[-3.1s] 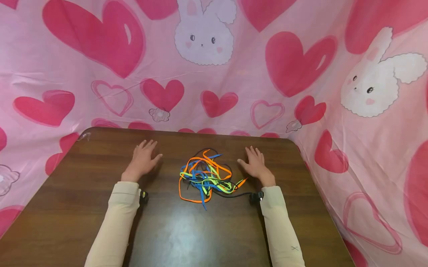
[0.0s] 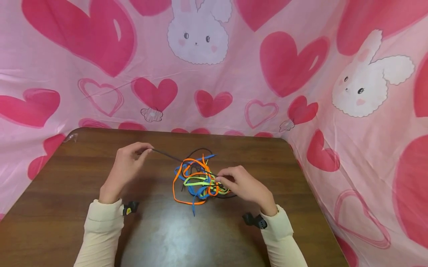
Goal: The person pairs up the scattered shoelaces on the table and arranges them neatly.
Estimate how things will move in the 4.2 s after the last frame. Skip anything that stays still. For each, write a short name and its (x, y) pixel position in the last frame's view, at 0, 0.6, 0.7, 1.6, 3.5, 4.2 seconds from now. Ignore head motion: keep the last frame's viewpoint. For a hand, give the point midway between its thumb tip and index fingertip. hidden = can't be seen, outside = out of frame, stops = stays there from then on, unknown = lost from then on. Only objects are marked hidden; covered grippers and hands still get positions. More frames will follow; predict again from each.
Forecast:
black shoelace: (182, 162) (172, 164) (168, 163) (158, 163) (169, 162) (174, 153)
left hand: (149, 151) (116, 157) (105, 156) (64, 153) (47, 153) (59, 148)
right hand: (215, 185) (223, 182) (224, 180) (240, 178) (284, 173) (289, 154)

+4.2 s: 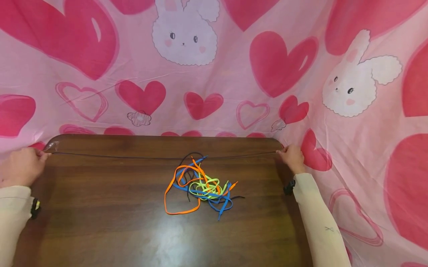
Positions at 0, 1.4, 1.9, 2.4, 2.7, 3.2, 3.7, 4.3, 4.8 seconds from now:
black shoelace: (165, 158) (173, 152) (172, 152) (174, 150) (175, 152) stops
black shoelace: (188, 175) (188, 175) (188, 175) (188, 175) (188, 175) (188, 175) (188, 175) (188, 166) (195, 166)
right hand: (282, 154) (277, 153) (278, 153) (278, 153) (273, 151) (222, 159) (199, 164) (197, 173) (199, 177)

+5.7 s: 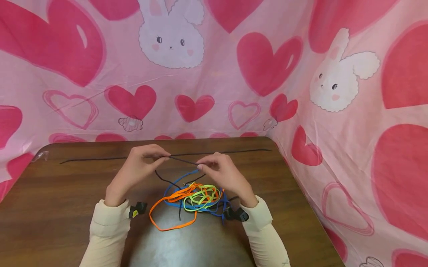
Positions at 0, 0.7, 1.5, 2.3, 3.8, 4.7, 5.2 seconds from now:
black shoelace: (183, 161) (182, 162) (170, 160) (160, 172) (170, 149) (170, 154) (168, 159)
left hand: (168, 160) (154, 161) (127, 145) (101, 140) (74, 143) (59, 152) (52, 162)
right hand: (196, 169) (206, 171) (204, 182) (206, 207) (262, 149) (274, 150) (274, 154)

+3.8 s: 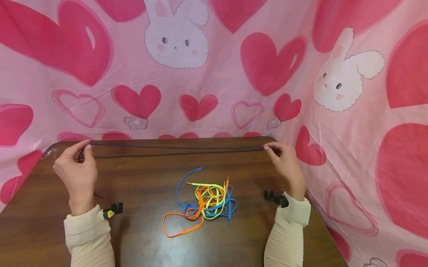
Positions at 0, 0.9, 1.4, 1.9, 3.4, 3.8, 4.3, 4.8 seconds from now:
black shoelace: (174, 148) (173, 153) (171, 158) (169, 166) (174, 163) (173, 164) (172, 159) (172, 157)
left hand: (82, 141) (68, 150) (61, 159) (55, 174) (63, 179) unknown
right hand: (266, 148) (277, 150) (277, 154) (273, 157) (279, 158) (278, 158) (277, 156) (275, 156)

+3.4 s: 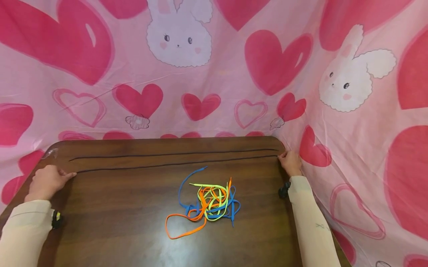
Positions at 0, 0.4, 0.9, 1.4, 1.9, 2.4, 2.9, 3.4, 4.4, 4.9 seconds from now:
black shoelace: (176, 164) (175, 164) (174, 157) (173, 154) (174, 151) (173, 151) (177, 157) stops
blue shoelace: (188, 208) (188, 208) (188, 208) (188, 208) (188, 208) (188, 208) (188, 208) (188, 208) (188, 198) (189, 187)
right hand: (282, 158) (282, 159) (281, 156) (279, 156) (279, 157) (278, 156) (279, 157) (238, 158) (188, 177) (186, 170)

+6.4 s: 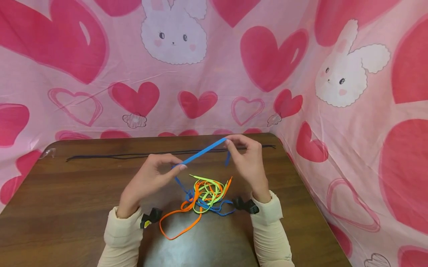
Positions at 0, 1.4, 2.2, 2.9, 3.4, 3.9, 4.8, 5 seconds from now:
blue shoelace: (189, 160) (200, 143) (198, 143) (198, 144) (194, 143) (191, 146) (183, 159) (182, 161)
left hand: (184, 171) (151, 153) (139, 149) (136, 147) (128, 147) (118, 148) (105, 161) (102, 164)
right hand: (225, 140) (254, 132) (259, 132) (260, 133) (258, 136) (257, 138) (255, 155) (255, 157)

